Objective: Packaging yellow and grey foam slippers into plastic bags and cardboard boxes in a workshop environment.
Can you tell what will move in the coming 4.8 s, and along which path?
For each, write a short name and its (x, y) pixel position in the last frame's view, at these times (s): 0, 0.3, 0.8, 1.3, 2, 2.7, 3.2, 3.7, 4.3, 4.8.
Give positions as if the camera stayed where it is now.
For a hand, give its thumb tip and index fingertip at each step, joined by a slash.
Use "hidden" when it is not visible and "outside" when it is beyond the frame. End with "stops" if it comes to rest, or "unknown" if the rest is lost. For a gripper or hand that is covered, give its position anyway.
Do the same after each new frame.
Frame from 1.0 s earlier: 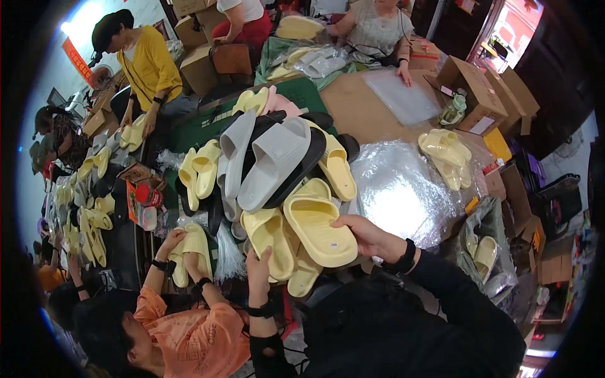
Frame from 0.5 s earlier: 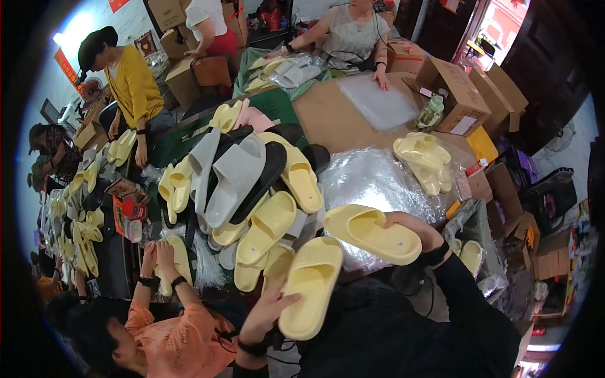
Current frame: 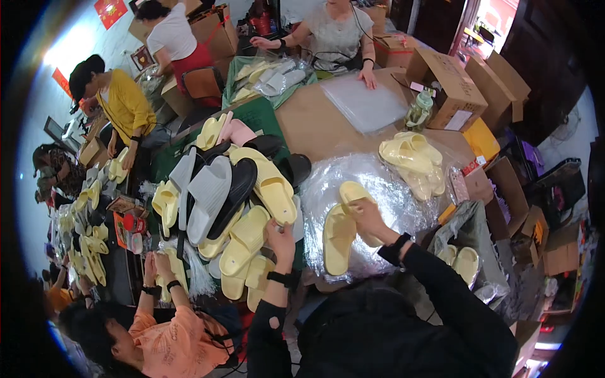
grey foam slipper: (208, 198) (208, 198) (208, 198) (208, 198) (217, 208) (220, 204) (222, 201) stops
left hand: (290, 224)/(276, 216) (274, 220)/(264, 216) (237, 279)/(237, 279) (198, 243)/(201, 241) (226, 248)/(218, 242) (232, 248)/(221, 243) (235, 247)/(223, 242) stops
right hand: (349, 214)/(349, 205) (291, 216)/(288, 210) (295, 235)/(293, 227) (285, 255)/(284, 249) (239, 240)/(237, 230) (236, 241)/(230, 238) (234, 240)/(232, 236) stops

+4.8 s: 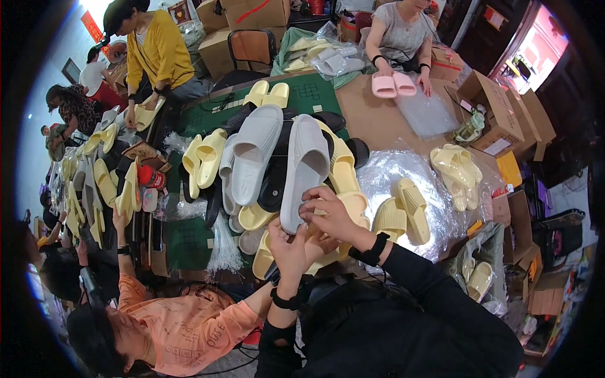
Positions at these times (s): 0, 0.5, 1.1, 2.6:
left hand: (303, 225)/(288, 217) (306, 224)/(291, 214) (304, 222)/(289, 212) (273, 202)/(267, 194)
right hand: (306, 218)/(305, 211) (310, 215)/(305, 206) (310, 214)/(307, 207) (328, 209)/(328, 203)

